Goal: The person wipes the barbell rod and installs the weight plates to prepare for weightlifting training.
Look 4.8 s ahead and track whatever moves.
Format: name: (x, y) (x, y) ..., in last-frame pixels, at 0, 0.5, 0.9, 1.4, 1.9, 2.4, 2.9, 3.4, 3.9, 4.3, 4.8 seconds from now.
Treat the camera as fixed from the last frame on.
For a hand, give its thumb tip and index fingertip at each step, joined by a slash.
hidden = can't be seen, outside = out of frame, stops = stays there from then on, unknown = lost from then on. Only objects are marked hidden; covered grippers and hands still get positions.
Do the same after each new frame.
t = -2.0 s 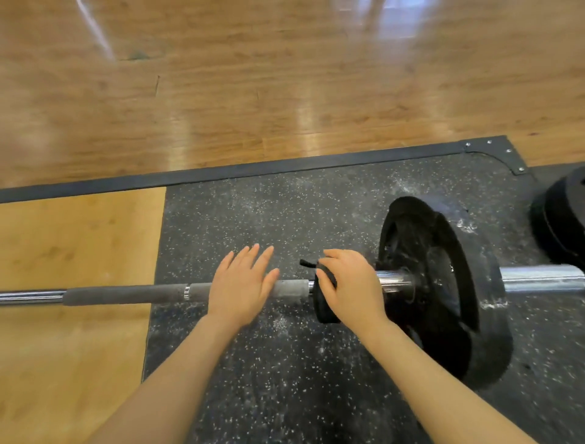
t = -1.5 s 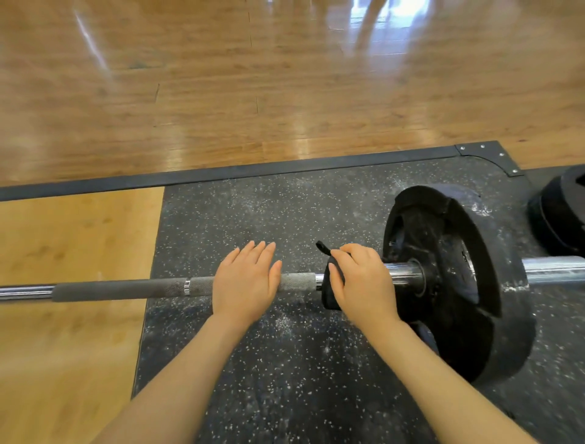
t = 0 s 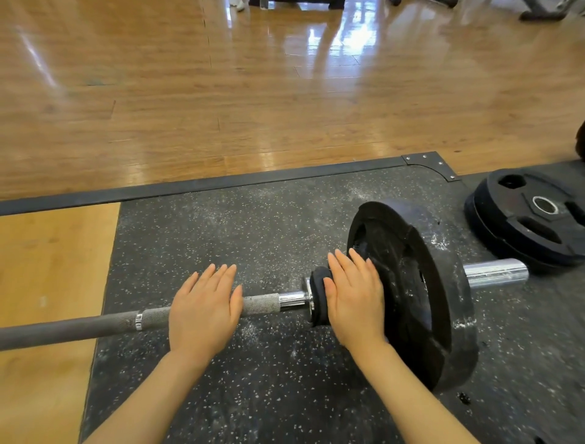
dark cleaning cloth: (320, 293) (338, 282) (315, 319) (339, 324) (306, 337) (302, 344) (354, 349) (345, 346) (342, 339) (344, 344) (358, 375)
steel barbell rod: (256, 305) (260, 306) (258, 306) (257, 321) (253, 368) (256, 382) (259, 385) (255, 383) (256, 380) (257, 381) (262, 414)
black weight plate: (413, 288) (413, 288) (413, 288) (413, 288) (443, 355) (451, 371) (457, 377) (454, 368) (454, 368) (454, 368) (472, 411)
left hand: (235, 286)/(228, 276) (236, 288)/(226, 276) (236, 288)/(226, 276) (238, 303)/(227, 290) (235, 336)/(226, 304) (241, 346)/(228, 313) (237, 349)/(227, 320) (234, 345)/(227, 314) (235, 339)/(228, 313) (242, 359)/(240, 324) (248, 407)/(245, 365)
right hand: (330, 273)/(333, 256) (334, 279)/(344, 262) (314, 281)/(324, 266) (351, 288)/(343, 280) (308, 346)/(311, 319) (310, 347)/(304, 324) (364, 356)/(362, 336) (356, 342)/(350, 328) (353, 335)/(350, 321) (351, 347)/(355, 326) (364, 394)/(372, 360)

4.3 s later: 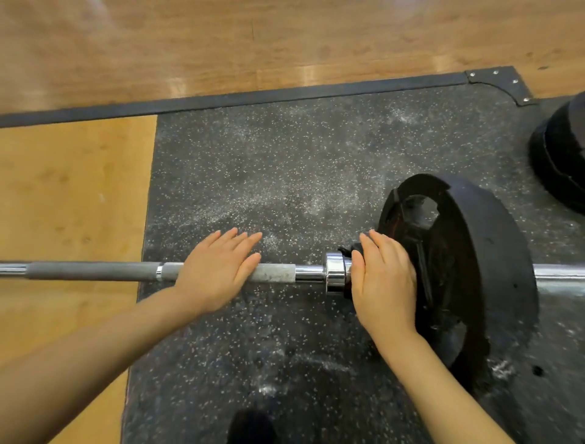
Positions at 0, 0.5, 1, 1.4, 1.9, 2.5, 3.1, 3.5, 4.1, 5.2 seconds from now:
dark cleaning cloth: (353, 253) (361, 279) (381, 337) (320, 349) (353, 373) (350, 373) (342, 375) (314, 354) (325, 362) (534, 361)
steel barbell rod: (270, 273) (272, 298) (268, 352) (265, 378) (265, 385) (264, 382) (265, 381) (264, 382) (266, 381) (269, 344)
black weight plate: (459, 279) (468, 321) (479, 432) outside outside stops
left hand: (255, 250)/(259, 227) (258, 286)/(261, 261) (253, 345)/(262, 292) (259, 347)/(268, 303) (254, 356)/(266, 302) (255, 355)/(268, 300) (256, 354)/(267, 300) (255, 358)/(268, 299) (257, 358)/(269, 301) (380, 302)/(384, 252)
right hand: (358, 254)/(366, 239) (364, 295)/(377, 268) (388, 363)/(400, 331) (324, 364)/(330, 331) (359, 383)/(364, 347) (364, 360)/(356, 383) (331, 361)/(343, 368) (311, 357)/(318, 331) (309, 350)/(319, 337) (519, 415)/(535, 367)

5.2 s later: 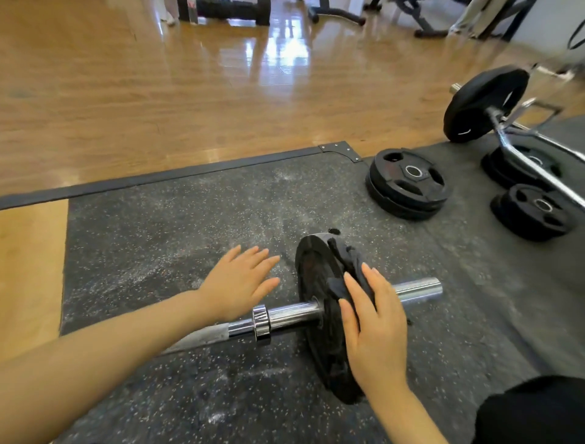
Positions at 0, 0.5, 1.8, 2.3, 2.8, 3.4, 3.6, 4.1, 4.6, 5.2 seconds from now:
dark cleaning cloth: (347, 270) (359, 300) (329, 256) (326, 250) (315, 235) (312, 230) (315, 237) (309, 233) (329, 239) (322, 233)
steel barbell rod: (208, 336) (202, 339) (197, 336) (210, 328) (212, 327) (212, 327) (211, 328) (211, 330) (213, 333) (208, 322)
left hand: (278, 277)/(278, 251) (291, 328)/(289, 291) (285, 320)/(287, 293) (276, 287)/(259, 269) (278, 288)/(264, 275) (277, 290)/(264, 277) (279, 292)/(265, 279) (279, 295)/(265, 279) (281, 300)/(267, 282) (279, 283)/(259, 269)
right hand: (347, 298)/(352, 276) (352, 331)/(364, 298) (338, 262)/(319, 243) (330, 245)/(310, 242) (317, 221)/(299, 231) (317, 212)/(297, 229) (317, 220)/(301, 232) (306, 215)/(292, 232) (323, 215)/(314, 236) (317, 219)/(309, 230)

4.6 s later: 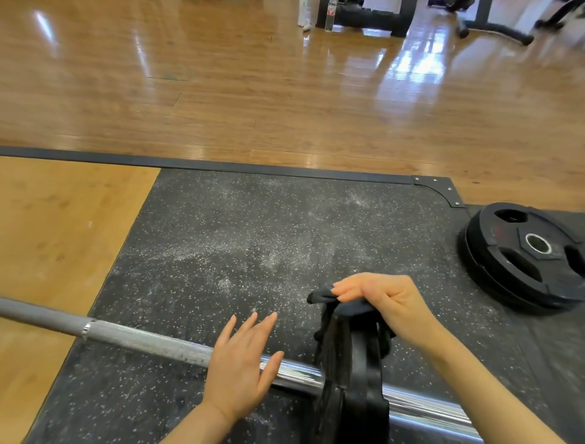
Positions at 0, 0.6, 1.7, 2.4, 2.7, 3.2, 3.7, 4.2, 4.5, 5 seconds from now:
dark cleaning cloth: (355, 307) (349, 296) (348, 274) (346, 279) (353, 240) (353, 286) (348, 293) (348, 301) (350, 274) (354, 247)
steel barbell rod: (192, 353) (195, 338) (203, 300) (214, 267) (214, 271) (215, 269) (217, 264) (217, 259) (219, 251) (214, 241)
black weight plate: (352, 380) (352, 380) (344, 344) (341, 303) (346, 298) (342, 307) (340, 287) (338, 278) (338, 267) (333, 253)
left hand: (278, 350)/(275, 319) (284, 328)/(275, 299) (292, 333)/(286, 298) (300, 285)/(286, 244) (300, 290)/(287, 248) (299, 287)/(289, 245) (300, 278)/(288, 239) (300, 273)/(293, 234) (300, 267)/(299, 229) (285, 243)/(283, 218)
right hand: (357, 274)/(338, 295) (349, 275)/(332, 286) (351, 283)/(343, 274) (342, 282)/(348, 253) (341, 243)/(351, 209) (342, 286)/(350, 249) (343, 294)/(356, 258) (344, 307)/(360, 271) (344, 277)/(360, 243) (349, 250)/(368, 223)

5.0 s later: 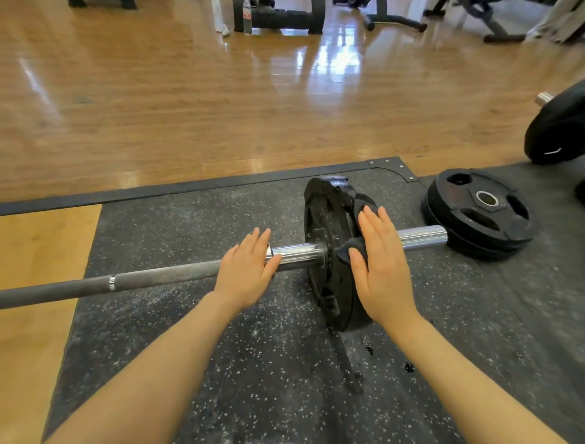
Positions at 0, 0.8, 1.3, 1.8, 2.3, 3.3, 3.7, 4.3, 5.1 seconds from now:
dark cleaning cloth: (356, 240) (352, 255) (353, 283) (352, 296) (349, 277) (343, 239) (346, 239) (327, 211) (336, 231)
steel barbell rod: (197, 271) (196, 271) (196, 270) (197, 269) (200, 266) (200, 237) (200, 223) (202, 216) (205, 217)
black weight plate: (336, 252) (334, 252) (336, 248) (341, 248) (335, 243) (326, 215) (321, 202) (314, 192) (318, 195)
left hand: (277, 254)/(266, 228) (276, 253)/(267, 229) (276, 252)/(265, 227) (276, 249)/(266, 225) (275, 245)/(266, 223) (277, 224)/(266, 198) (279, 216)/(268, 193) (278, 209)/(265, 186) (279, 211)/(263, 185)
right hand: (353, 245)/(363, 213) (350, 258)/(357, 229) (345, 277)/(356, 245) (343, 304)/(367, 275) (345, 272)/(366, 243) (334, 245)/(355, 214) (333, 246)/(357, 217) (325, 220)/(339, 191) (327, 239)/(346, 211)

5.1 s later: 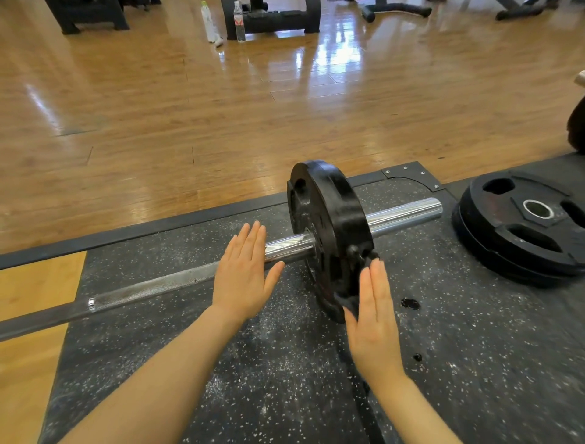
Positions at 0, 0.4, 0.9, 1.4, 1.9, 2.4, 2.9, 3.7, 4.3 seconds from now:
dark cleaning cloth: (356, 288) (373, 281) (347, 265) (318, 191) (316, 188) (326, 204) (312, 186) (330, 208) (319, 175)
steel barbell rod: (188, 277) (188, 273) (186, 259) (183, 241) (181, 237) (184, 231) (180, 226) (181, 230) (187, 234)
black weight plate: (329, 238) (326, 236) (319, 220) (302, 202) (301, 200) (307, 193) (301, 178) (306, 188) (306, 207)
left hand: (281, 260)/(259, 225) (279, 254)/(258, 221) (272, 235)/(252, 206) (265, 213)/(245, 189) (259, 205)/(248, 187) (253, 198)/(241, 186) (247, 191)/(231, 179) (250, 197)/(232, 183) (253, 207)/(233, 190)
right hand: (345, 297)/(368, 263) (357, 289)/(390, 256) (335, 273)/(360, 242) (314, 206)/(329, 172) (310, 202)/(320, 160) (323, 216)/(326, 180) (315, 195)/(316, 169) (336, 219)/(332, 192) (318, 178)/(313, 164)

